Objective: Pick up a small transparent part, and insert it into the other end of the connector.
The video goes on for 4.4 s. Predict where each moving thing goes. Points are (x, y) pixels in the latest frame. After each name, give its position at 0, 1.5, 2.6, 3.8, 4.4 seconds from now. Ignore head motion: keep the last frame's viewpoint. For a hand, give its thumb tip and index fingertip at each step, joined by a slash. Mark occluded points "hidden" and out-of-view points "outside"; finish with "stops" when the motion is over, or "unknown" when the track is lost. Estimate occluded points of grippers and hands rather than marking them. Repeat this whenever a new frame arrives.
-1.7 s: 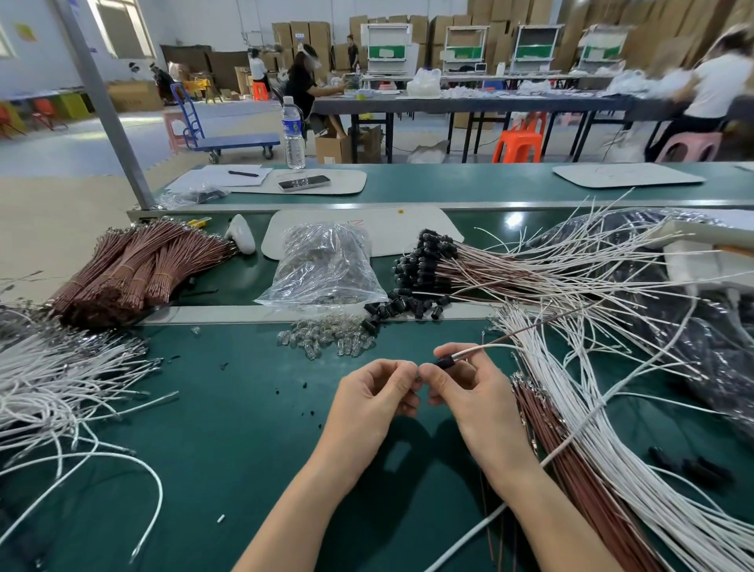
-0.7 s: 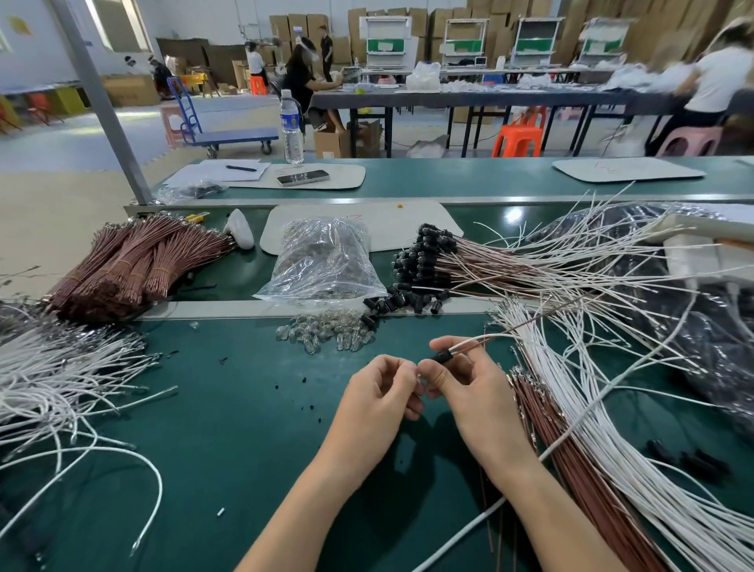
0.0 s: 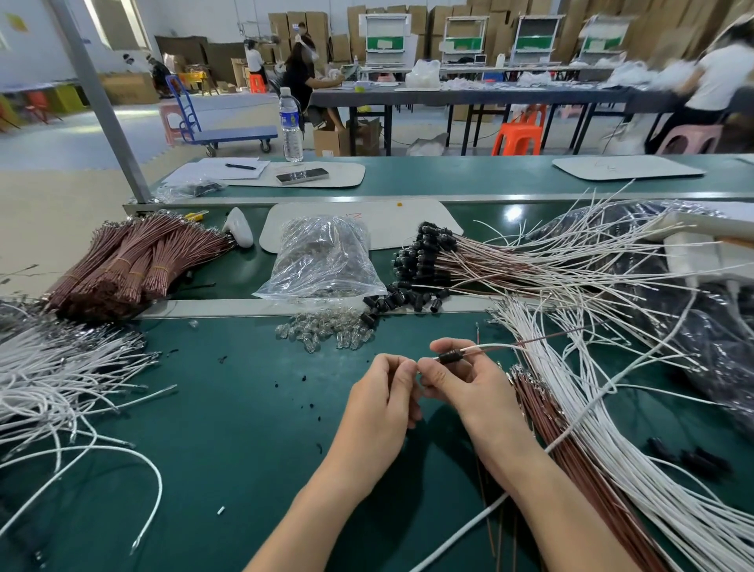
black connector with brown and white wires: (452, 356) (477, 348) (472, 349) (465, 352) (463, 351)
small transparent part: hidden hidden (400, 361) (416, 365) (422, 366)
left hand: (409, 362)/(416, 379) (354, 333)/(342, 330) (401, 360)/(411, 347) (414, 372)/(415, 364) (417, 374)/(416, 361)
right hand: (421, 360)/(427, 349) (450, 352)/(452, 335) (445, 353)/(450, 336) (431, 354)/(445, 345) (434, 358)/(440, 342)

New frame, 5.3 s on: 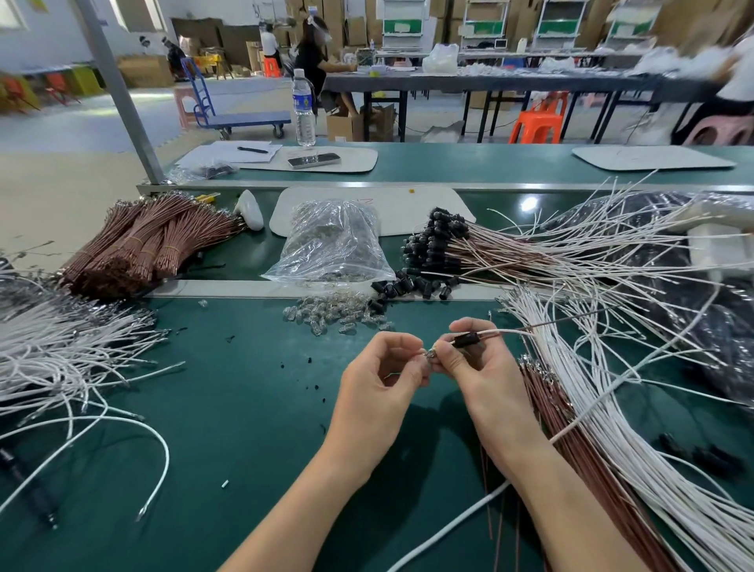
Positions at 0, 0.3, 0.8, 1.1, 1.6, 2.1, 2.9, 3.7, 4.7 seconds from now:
black connector with brown and white wires: (467, 340) (462, 343) (464, 344) (463, 346) (464, 349) (461, 349) (448, 339) (434, 349) (406, 349)
small transparent part: (428, 355) (424, 357) (421, 358) (422, 359) (418, 355) (420, 355) (412, 346) (414, 354) hidden
left hand: (422, 362)/(422, 351) (417, 360)/(418, 349) (422, 366)/(422, 353) (424, 367)/(424, 358) (425, 361)/(420, 350) (425, 361)/(423, 354) (412, 353)/(407, 347) (416, 364)/(412, 355) (421, 358)/(412, 343)
right hand: (436, 344)/(448, 328) (429, 349)/(441, 337) (436, 348)/(443, 333) (436, 354)/(440, 339) (435, 353)/(438, 341) (436, 350)/(435, 341) (468, 321)/(438, 322) (444, 328)/(417, 341) (428, 343)/(421, 336)

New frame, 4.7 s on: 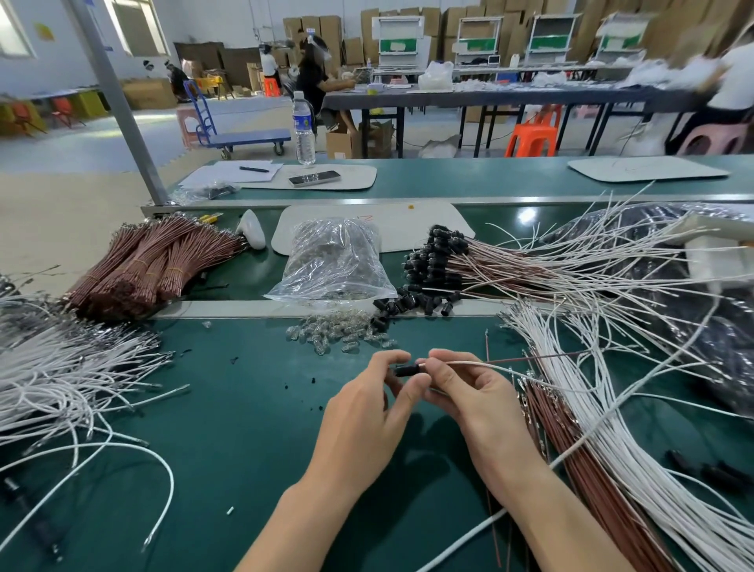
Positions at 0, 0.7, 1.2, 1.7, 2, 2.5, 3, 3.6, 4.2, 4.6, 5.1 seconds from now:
black connector with brown and white wires: (410, 369) (413, 373) (395, 371) (389, 373) (387, 371) (398, 365) (391, 372) (392, 351) (356, 213) (466, 235) hidden
left hand: (425, 378)/(415, 362) (408, 372)/(417, 369) (413, 370)/(399, 381) (405, 367)/(390, 385) (401, 370)/(388, 388) (415, 369)/(409, 371) (409, 369)/(396, 391) (361, 338)/(366, 364) (261, 223)/(278, 222) (444, 199)/(442, 207) (481, 364)/(436, 392)
right hand: (431, 363)/(424, 356) (430, 363)/(419, 370) (422, 363)/(404, 363) (416, 369)/(399, 367) (414, 369)/(397, 365) (427, 357)/(400, 361) (416, 365)/(397, 364) (442, 355)/(422, 350) (507, 223)/(490, 209) (576, 204)/(569, 207) (574, 282)/(563, 269)

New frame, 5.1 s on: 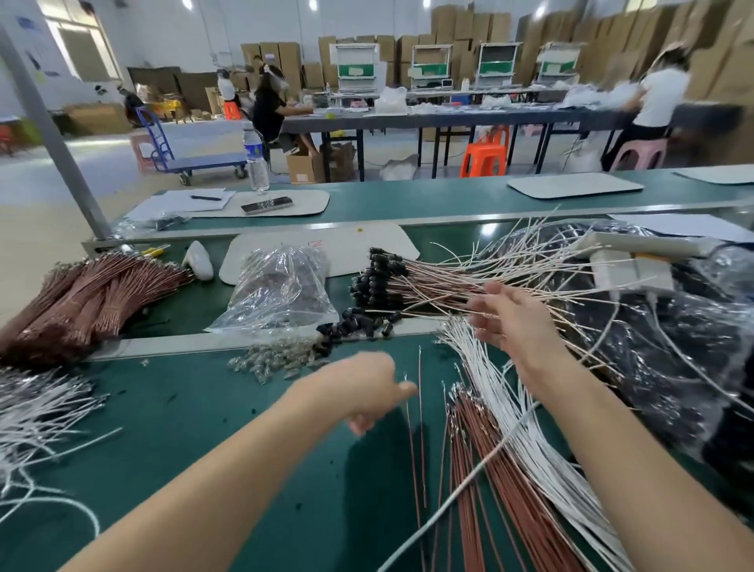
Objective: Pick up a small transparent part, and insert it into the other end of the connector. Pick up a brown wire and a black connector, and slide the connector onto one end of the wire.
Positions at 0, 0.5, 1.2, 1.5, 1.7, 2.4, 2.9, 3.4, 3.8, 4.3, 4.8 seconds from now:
brown wire: (422, 425) (431, 387) (282, 370) (292, 376) (250, 389) (262, 382) (262, 385) (258, 386) (260, 384) (274, 390) (293, 388)
black connector: hidden hidden hidden (380, 323) (377, 329) (365, 388) (362, 391) (355, 393) (353, 393) (352, 396) (350, 401)
left hand: (412, 382)/(371, 412) (422, 448)/(423, 434) (275, 382)/(284, 370) (280, 378)/(285, 367) (289, 380)/(297, 372) (317, 387)/(318, 389) (321, 390)/(323, 393) (319, 389)/(324, 395) (323, 390)/(325, 396) (337, 400)/(339, 399) (337, 394)/(337, 399)
right hand: (490, 299)/(481, 287) (458, 374)/(447, 348) (379, 348)/(375, 323) (368, 322)/(377, 315) (367, 328)/(373, 323) (361, 398)/(354, 380) (358, 401)/(352, 382) (353, 405)/(351, 383) (351, 406)/(350, 385) (348, 410)/(346, 387) (345, 414)/(352, 396)

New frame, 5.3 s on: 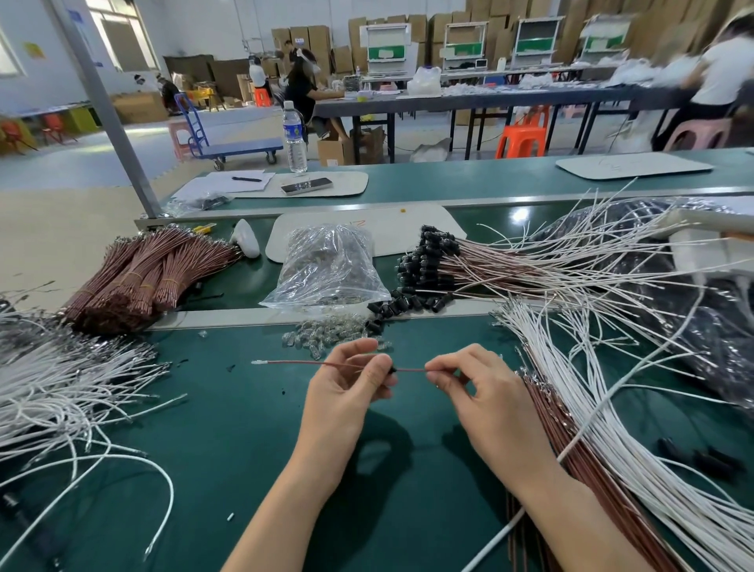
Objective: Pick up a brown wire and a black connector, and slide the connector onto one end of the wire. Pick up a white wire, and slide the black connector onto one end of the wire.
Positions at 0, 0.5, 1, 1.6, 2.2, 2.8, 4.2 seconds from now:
brown wire: (353, 366) (415, 324) (498, 361) (645, 334) (650, 337) (550, 327) (514, 334)
black connector: (386, 369) (345, 347) (419, 373) (594, 329) (610, 330) (514, 349) (466, 372)
white wire: hidden hidden hidden hidden hidden (386, 283) (334, 351)
left hand: (387, 361)/(379, 347) (336, 344)/(341, 342) (411, 373)/(410, 365) (553, 348)/(533, 361) (546, 352)/(537, 365) (365, 279)/(373, 272) (342, 347)/(356, 355)
right hand: (429, 377)/(429, 371) (491, 326)/(494, 324) (425, 364)/(414, 363) (618, 313)/(606, 293) (637, 316)/(621, 297) (522, 327)/(506, 310) (467, 355)/(453, 345)

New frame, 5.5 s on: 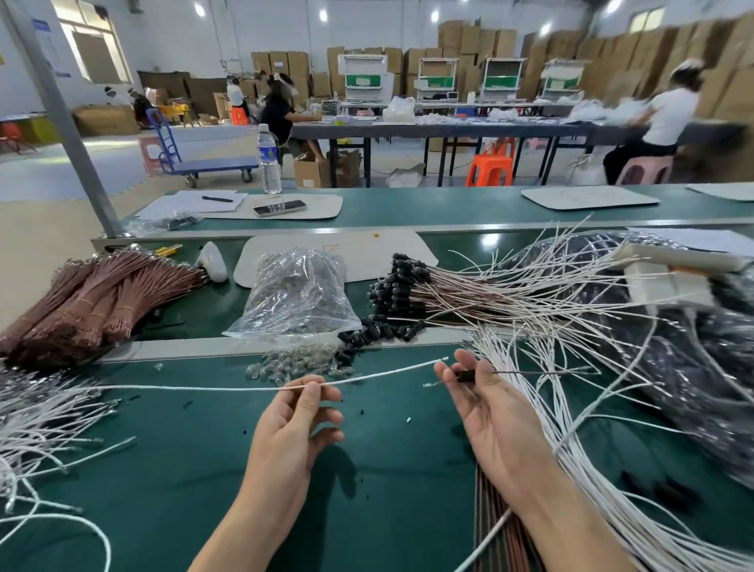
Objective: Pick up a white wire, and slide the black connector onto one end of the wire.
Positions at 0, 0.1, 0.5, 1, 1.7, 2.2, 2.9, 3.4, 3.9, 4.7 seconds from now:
brown wire: (514, 373) (516, 369) (516, 371) (501, 370) (509, 368) (502, 370) (493, 371) (450, 393) stops
black connector: (465, 376) (467, 375) (469, 367) (457, 370) (464, 370) (457, 373) (446, 374) (392, 403) (385, 413) (369, 401)
white wire: (277, 388) (277, 390) (279, 390) (267, 392) (270, 392) (264, 393) (253, 394) (299, 395) (290, 406) (308, 403)
left hand: (315, 387)/(325, 385) (316, 387)/(326, 385) (317, 388)/(328, 386) (316, 386)/(328, 386) (313, 385)/(326, 386) (316, 387)/(328, 386) (319, 386)/(330, 381) (357, 402)/(367, 392) (377, 414)/(385, 406) (354, 398)/(369, 398)
right hand: (479, 363)/(451, 358) (480, 363)/(454, 357) (479, 362)/(470, 350) (466, 369)/(460, 351) (473, 368)/(466, 347) (467, 369)/(462, 350) (458, 376)/(450, 352) (406, 403)/(401, 385) (389, 411)/(381, 398) (424, 383)/(417, 392)

